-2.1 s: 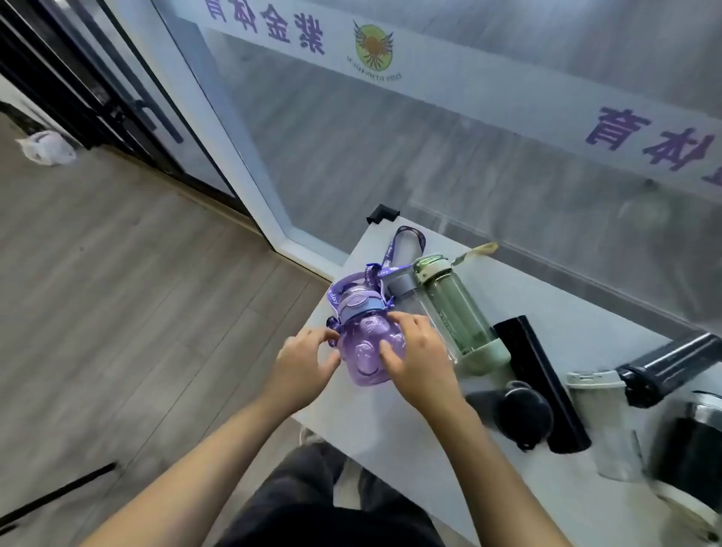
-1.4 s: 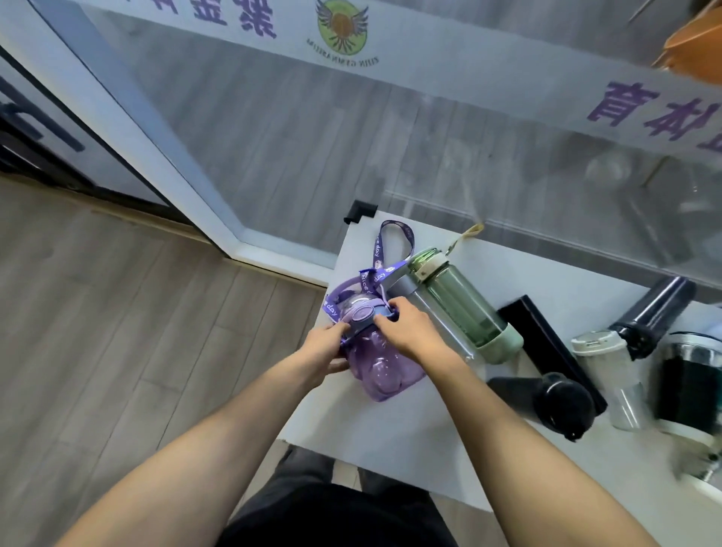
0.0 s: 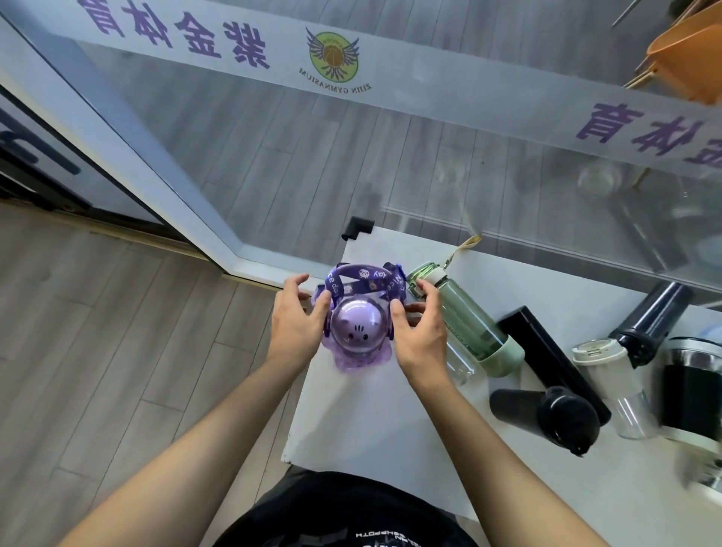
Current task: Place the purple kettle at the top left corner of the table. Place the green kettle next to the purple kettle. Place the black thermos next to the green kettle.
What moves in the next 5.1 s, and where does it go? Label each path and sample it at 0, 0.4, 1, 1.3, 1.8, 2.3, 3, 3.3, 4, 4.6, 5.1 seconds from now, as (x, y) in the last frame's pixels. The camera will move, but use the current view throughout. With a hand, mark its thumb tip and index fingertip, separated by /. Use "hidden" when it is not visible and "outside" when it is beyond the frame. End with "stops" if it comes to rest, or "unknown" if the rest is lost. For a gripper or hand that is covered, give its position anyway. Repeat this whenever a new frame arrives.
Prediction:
purple bear-shaped bottle with strap: (360, 327) (357, 319) (370, 260) (377, 247) (384, 238) stops
green translucent bottle: (470, 321) (470, 321) (470, 321) (470, 321) (470, 321) (470, 321) (459, 309) (486, 270) (477, 252) stops
clear bottle with gray lid: (456, 359) (456, 359) (456, 359) (456, 359) (456, 359) (453, 334) (437, 341) (439, 344) (442, 347) (453, 356) (483, 389)
left hand: (330, 296)/(317, 282) (343, 289)/(342, 273) (358, 233)/(346, 216) (372, 265)/(364, 218) (376, 255)/(371, 208) (406, 336)/(420, 309) (406, 363)/(423, 328) (405, 370)/(422, 331) (408, 374)/(422, 332) (432, 375)/(435, 334) (457, 391)/(460, 354)
right hand: (390, 304)/(408, 286) (369, 301)/(385, 277) (369, 258)/(405, 224) (378, 244)/(409, 215) (395, 228)/(430, 209) (450, 280)/(467, 258) (430, 295)/(456, 273) (464, 257)/(496, 234) (461, 261)/(496, 239) (497, 284)/(531, 251) (552, 353)/(563, 334)

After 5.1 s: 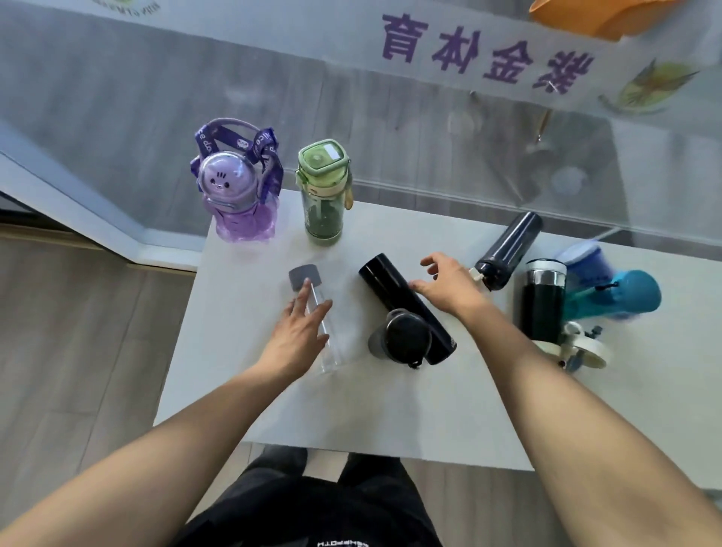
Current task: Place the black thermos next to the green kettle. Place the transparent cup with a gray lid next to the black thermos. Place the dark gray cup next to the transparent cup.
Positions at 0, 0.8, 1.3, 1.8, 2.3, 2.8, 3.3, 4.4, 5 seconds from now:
tall black thermos: (406, 305) (411, 261) (408, 205) (407, 206) stops
clear bottle with gray lid: (317, 318) (328, 309) (329, 309) (329, 308) (343, 273) (464, 250) (485, 271) (470, 316) (462, 321)
dark gray bottle with wrist strap: (508, 250) (508, 250) (508, 250) (508, 250) (508, 250) (508, 250) (508, 250) (511, 246) (483, 224)
left hand: (325, 333)/(328, 297) (330, 331)/(335, 298) (329, 330)/(337, 300) (329, 339)/(323, 282) (337, 319)/(318, 262) (433, 292)/(436, 226) (487, 293)/(494, 237) (478, 332)/(471, 294) (471, 340)/(462, 299)
right hand: (410, 284)/(423, 266) (391, 246)/(401, 236) (396, 224)/(416, 193) (396, 225)/(420, 192) (434, 254)/(448, 232) (448, 256)/(477, 223) (520, 263)/(517, 254) (502, 279)/(480, 258) (488, 228)/(499, 195)

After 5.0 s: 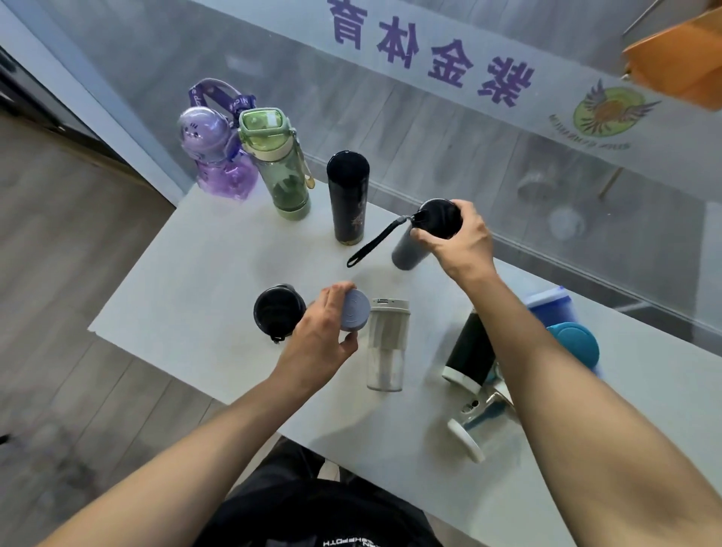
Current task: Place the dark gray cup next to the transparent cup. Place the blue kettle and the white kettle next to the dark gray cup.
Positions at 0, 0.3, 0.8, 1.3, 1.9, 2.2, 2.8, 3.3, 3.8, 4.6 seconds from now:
clear bottle with gray lid: (354, 314) (356, 318) (354, 317) (361, 320) (387, 319) stops
dark gray bottle with wrist strap: (425, 232) (411, 226) stops
teal bottle: (573, 345) (573, 345) (573, 345) (573, 345) (573, 345) (530, 343) (538, 354) (573, 309) (486, 265) (484, 262)
black coffee cup with white rims: (472, 350) (472, 350) (472, 350) (472, 350) (472, 350) (472, 350) (493, 334) (481, 356) (476, 360) (463, 360)
left hand: (353, 334)/(353, 290) (355, 335)/(354, 292) (355, 336)/(352, 291) (364, 341)/(363, 298) (387, 343)/(389, 295) (405, 349)/(399, 286) (502, 351)/(524, 311) (483, 382)/(510, 341) (475, 392)/(504, 352) (464, 396)/(497, 353)
right hand: (414, 233)/(443, 206) (397, 228)/(426, 198) (400, 239)/(442, 202) (409, 330)/(433, 308) (460, 332)/(476, 308) (530, 313)/(551, 286) (546, 374)/(565, 331) (572, 323)/(609, 285) (487, 277)/(501, 237) (481, 272)/(501, 235)

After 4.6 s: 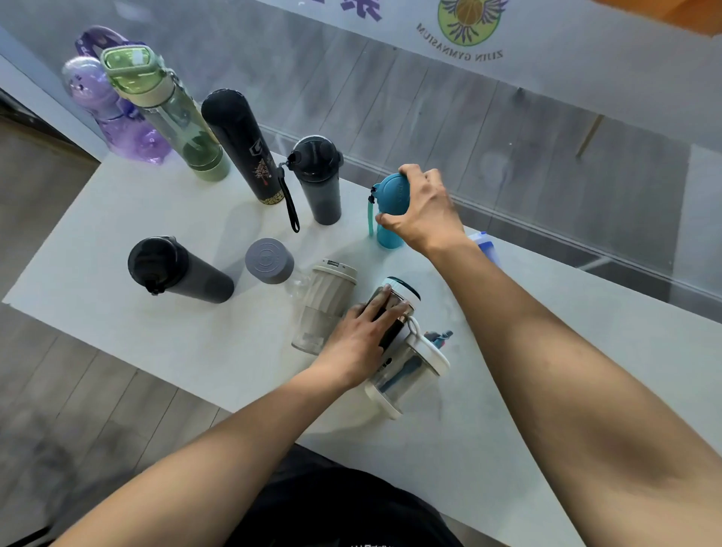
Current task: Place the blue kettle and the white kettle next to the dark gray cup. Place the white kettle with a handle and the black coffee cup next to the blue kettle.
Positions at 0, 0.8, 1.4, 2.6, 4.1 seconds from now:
blue and white lidded cup: (484, 247) (475, 264) (472, 237) stops
white straw cup with handle: (407, 376) (407, 376) (407, 376) (407, 376) (533, 280)
left hand: (371, 347)/(404, 301) (374, 348)/(406, 302) (374, 348)/(407, 303) (374, 354)/(399, 307) (397, 359)/(388, 307)
right hand: (380, 216)/(401, 176) (456, 284)/(494, 270) (447, 260)/(485, 236) (404, 341)/(443, 343) (507, 292)/(552, 253)

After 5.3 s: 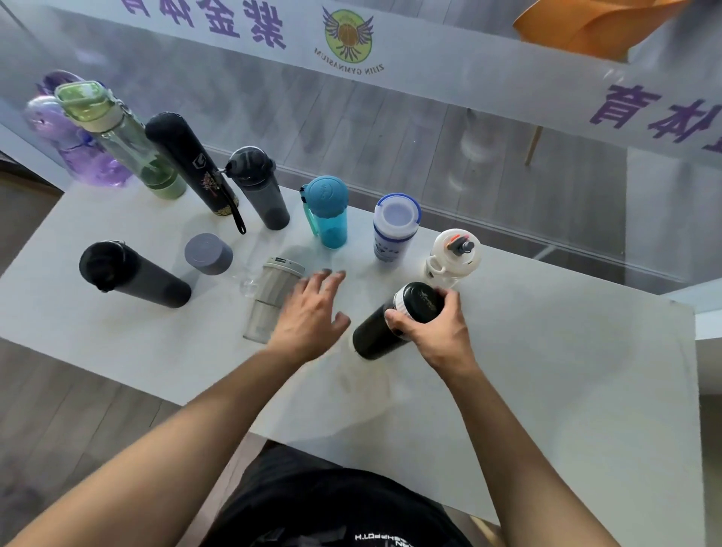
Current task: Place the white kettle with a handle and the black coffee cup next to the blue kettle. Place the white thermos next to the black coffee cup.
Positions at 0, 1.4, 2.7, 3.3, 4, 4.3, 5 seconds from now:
white straw cup with handle: (451, 258) (451, 258) (442, 244) stops
black coffee cup with white rims: (397, 320) (437, 328) (437, 328) (437, 328) (452, 319) (504, 275) (513, 262)
clear tumbler with white sleeve and lid: (272, 299) (357, 293) (371, 306) (371, 306) (383, 308) (403, 311) (410, 314)
left hand: (337, 307)/(334, 262) (365, 319)/(358, 263) (394, 237)/(410, 191) (396, 248)/(398, 204) (390, 336)/(405, 283) (411, 337)/(421, 279) (417, 345)/(425, 284)
right hand: (388, 316)/(425, 291) (458, 281)/(497, 238) (438, 262)/(457, 223) (467, 273)/(493, 245) (448, 336)/(474, 284) (496, 288)/(531, 253) (501, 278)/(555, 241)

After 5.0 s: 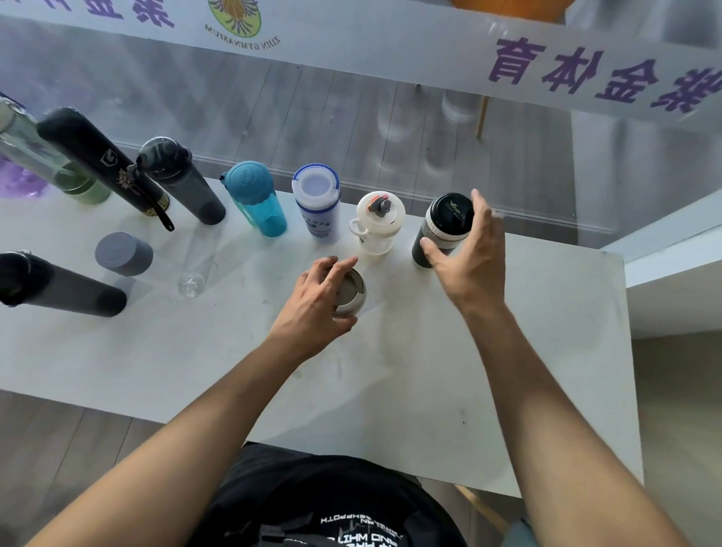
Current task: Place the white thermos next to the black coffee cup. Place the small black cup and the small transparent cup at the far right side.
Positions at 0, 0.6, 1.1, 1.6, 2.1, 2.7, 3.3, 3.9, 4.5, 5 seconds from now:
clear bottle with gray lid: (155, 268) (155, 268) (155, 268) (155, 268) (155, 268) (155, 268) (155, 268) (151, 267) (223, 283) (385, 373)
clear tumbler with white sleeve and lid: (345, 292) (340, 290) (451, 297) (500, 262) (501, 245) stops
black flip-lid bottle: (54, 285) (54, 285) (54, 285) (54, 285) (54, 285) (54, 285) (54, 285) (74, 281) (124, 292) (272, 335)
left hand: (352, 322)/(352, 260) (291, 331)/(299, 289) (351, 328)/(358, 297) (410, 337)/(412, 305) (414, 341)/(414, 309) (376, 347)/(376, 317) (162, 362)/(164, 329) (37, 292)/outside (77, 316)/(57, 261) (246, 376)/(250, 307)
right hand: (425, 245)/(472, 202) (317, 316)/(352, 266) (427, 315)/(469, 279) (490, 278)/(524, 238) (495, 261)/(531, 221) (471, 295)/(488, 264) (241, 321)/(246, 288) (103, 281)/(115, 221) (176, 298)/(205, 267) (344, 387)/(385, 374)

